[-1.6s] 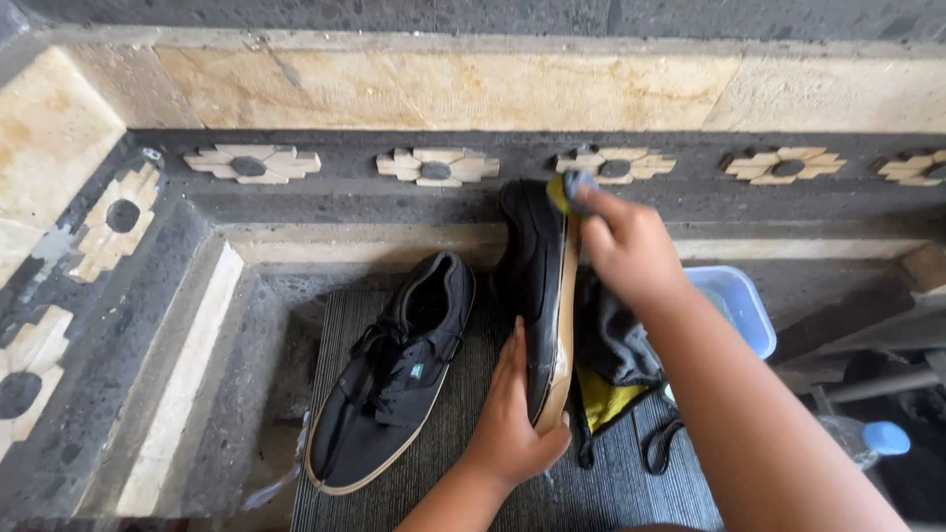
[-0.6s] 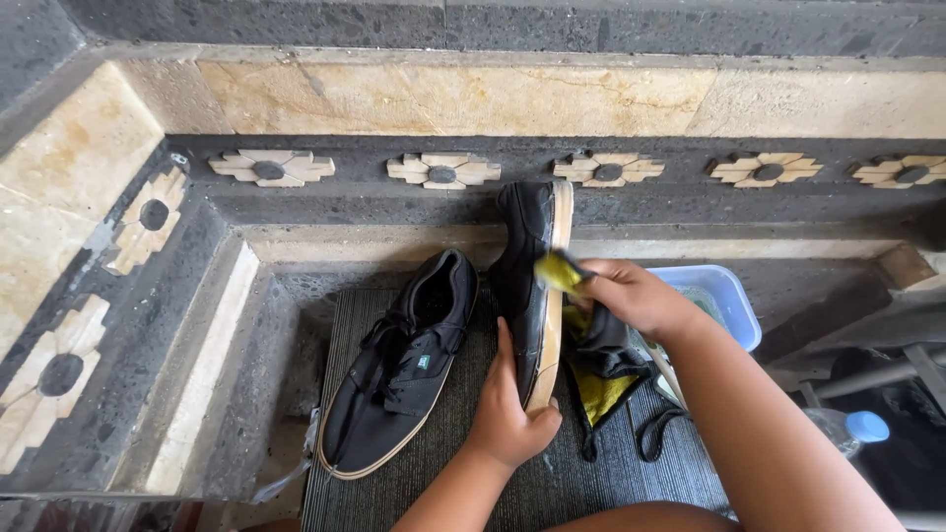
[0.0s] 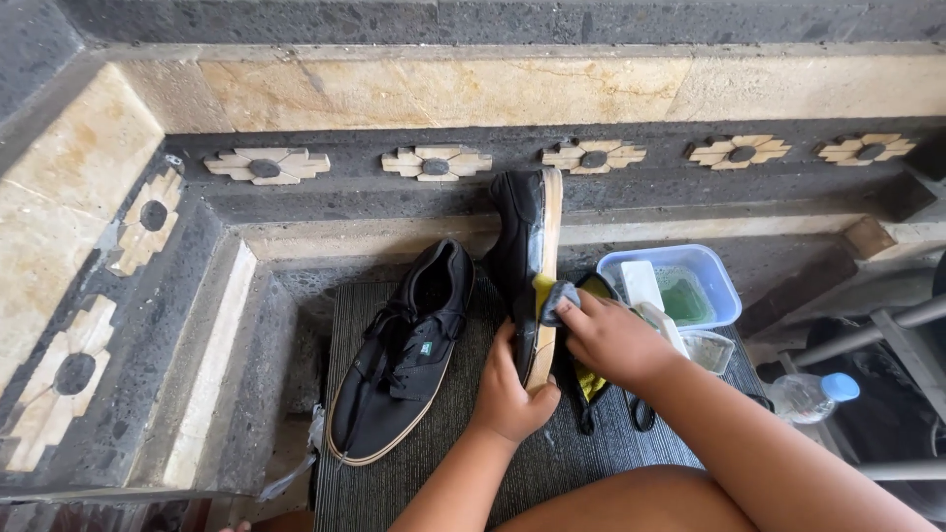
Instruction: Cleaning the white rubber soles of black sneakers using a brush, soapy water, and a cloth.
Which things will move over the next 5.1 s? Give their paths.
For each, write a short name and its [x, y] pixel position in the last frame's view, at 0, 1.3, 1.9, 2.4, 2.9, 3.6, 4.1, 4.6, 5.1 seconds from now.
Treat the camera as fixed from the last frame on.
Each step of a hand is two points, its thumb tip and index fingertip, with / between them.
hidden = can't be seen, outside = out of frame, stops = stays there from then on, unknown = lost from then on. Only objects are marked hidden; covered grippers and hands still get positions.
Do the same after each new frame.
grey and yellow cloth: [587, 343] [591, 343] [599, 320] [600, 313] [601, 313] [599, 360] [600, 374] [605, 388] [599, 411]
right hand: [571, 338]/[560, 306] [564, 308]/[544, 281] [591, 235]/[584, 199] [601, 222]/[595, 189] [597, 226]/[579, 231] [583, 335]/[556, 341] [594, 367]/[572, 358] [595, 375]/[553, 370] [595, 355]/[564, 327]

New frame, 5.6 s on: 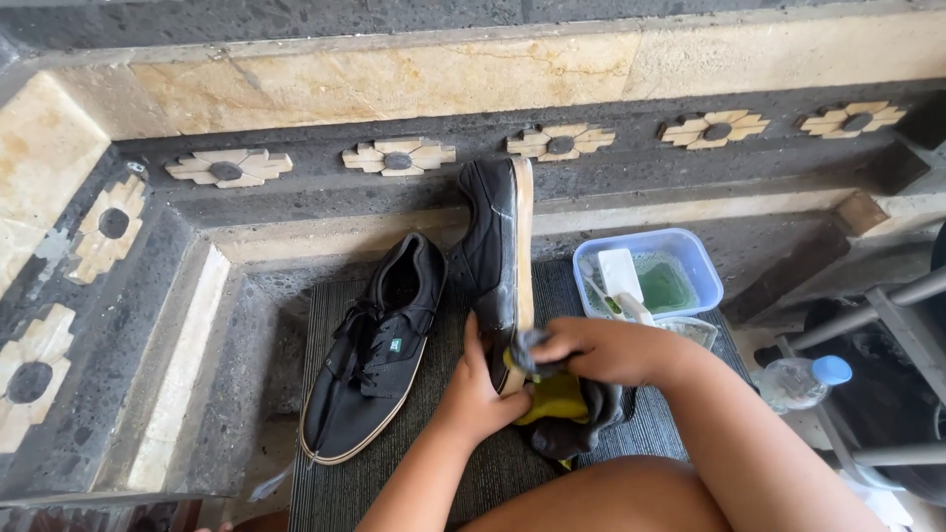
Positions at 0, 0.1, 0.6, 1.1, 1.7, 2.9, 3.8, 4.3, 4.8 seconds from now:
grey and yellow cloth: [569, 402] [567, 389] [566, 384] [567, 392] [567, 372] [572, 303] [568, 310] [567, 322] [569, 329]
left hand: [527, 392]/[470, 314] [530, 390]/[483, 310] [523, 387]/[499, 333] [523, 391]/[508, 343] [524, 389]/[501, 333] [522, 388]/[509, 322] [522, 392]/[503, 337] stops
right hand: [571, 364]/[520, 372] [548, 332]/[528, 322] [547, 340]/[535, 361] [562, 356]/[531, 357] [538, 300]/[531, 314] [552, 195]/[537, 159] [553, 194]/[543, 201] [547, 225]/[527, 217] [553, 256]/[519, 240]

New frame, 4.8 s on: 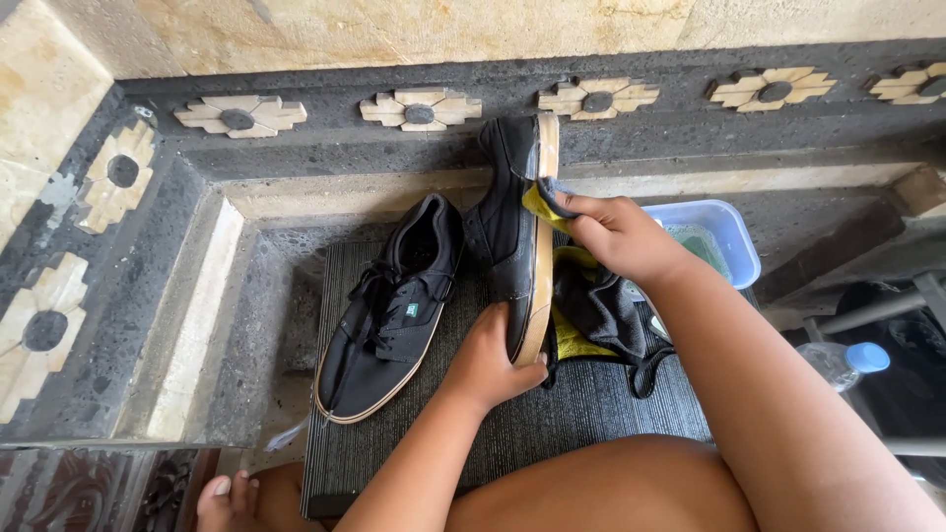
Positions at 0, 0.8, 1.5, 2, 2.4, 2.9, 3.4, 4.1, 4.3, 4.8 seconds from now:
grey and yellow cloth: [594, 300] [609, 351] [592, 253] [597, 278] [596, 309] [593, 338] [585, 322] [591, 333] [592, 348] [607, 297]
right hand: [582, 221]/[545, 204] [574, 303]/[550, 311] [593, 128]/[589, 143] [576, 155]/[557, 144] [568, 218]/[546, 202] [565, 277]/[544, 262] [540, 336]/[523, 333] [564, 268]/[538, 261] [567, 299]/[536, 289] [586, 194]/[581, 190]

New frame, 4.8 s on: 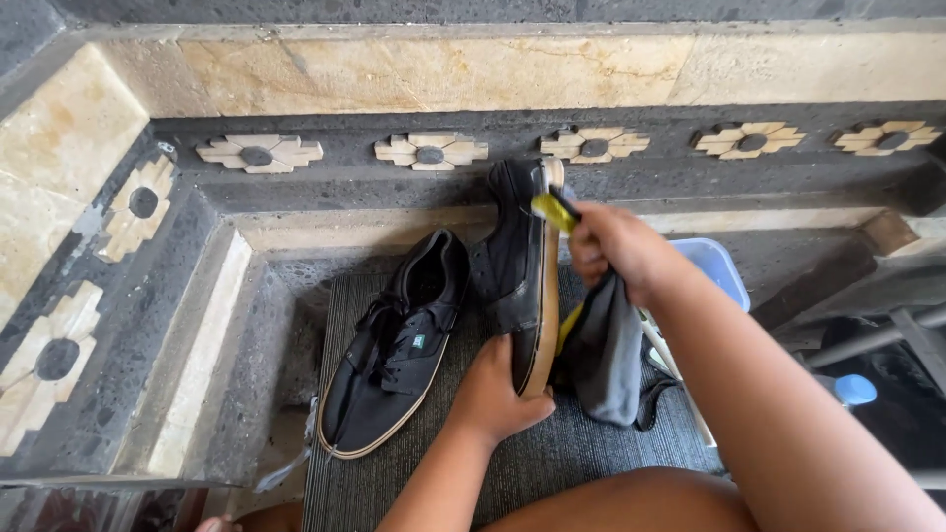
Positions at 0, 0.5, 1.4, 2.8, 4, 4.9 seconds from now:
grey and yellow cloth: [605, 332] [587, 300] [591, 374] [598, 358] [594, 374] [590, 376]
right hand: [583, 234]/[578, 231] [557, 196]/[546, 221] [573, 316]/[531, 299] [582, 259]/[561, 234] [595, 307]/[582, 320] [581, 311]/[564, 266]

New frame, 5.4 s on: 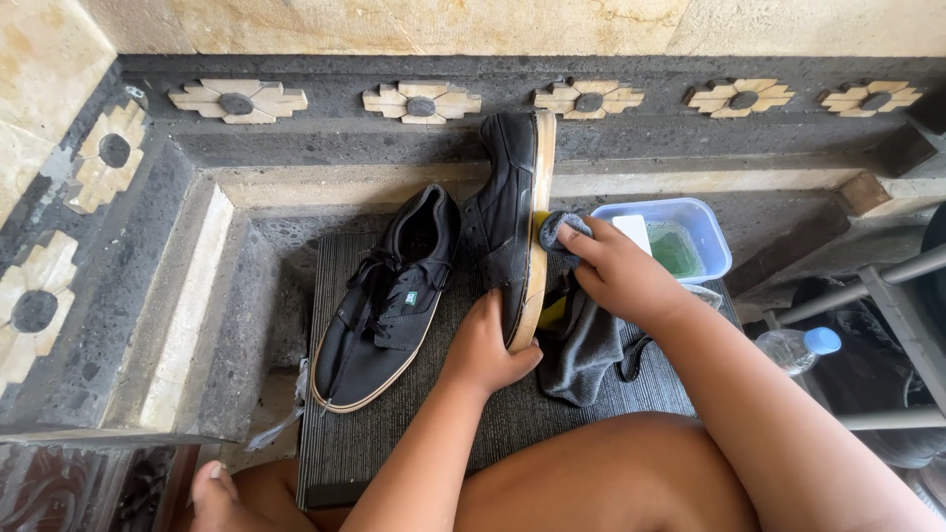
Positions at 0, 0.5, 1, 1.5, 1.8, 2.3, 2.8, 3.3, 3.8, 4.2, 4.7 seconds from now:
grey and yellow cloth: [581, 328] [576, 329] [575, 327] [578, 334] [578, 331] [579, 329] [580, 353] [577, 356] [574, 362] [573, 354] [579, 344]
right hand: [587, 261]/[555, 227] [569, 275]/[555, 228] [564, 262]/[549, 215] [585, 277]/[549, 239] [603, 270]/[559, 250] [583, 262]/[548, 237] [566, 299]/[529, 309] [567, 296]/[540, 307] [554, 316]/[523, 331] [567, 303]/[525, 315] [576, 280]/[536, 282]

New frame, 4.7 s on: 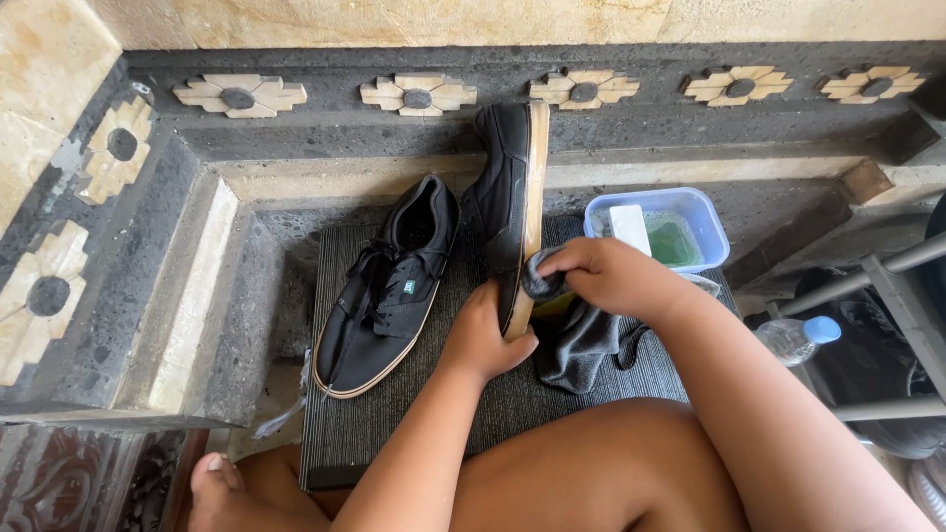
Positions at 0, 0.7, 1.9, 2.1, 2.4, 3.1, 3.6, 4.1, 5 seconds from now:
grey and yellow cloth: [576, 332] [575, 334] [571, 355] [573, 359] [574, 362] [577, 359] [573, 354] [576, 370] [581, 357]
right hand: [574, 270]/[535, 272] [574, 272]/[535, 276] [549, 319]/[520, 329] [543, 315]/[521, 326] [542, 326]/[521, 339] [556, 318]/[537, 332] [529, 298]/[520, 303] [536, 328]/[521, 337] [539, 304]/[522, 307]

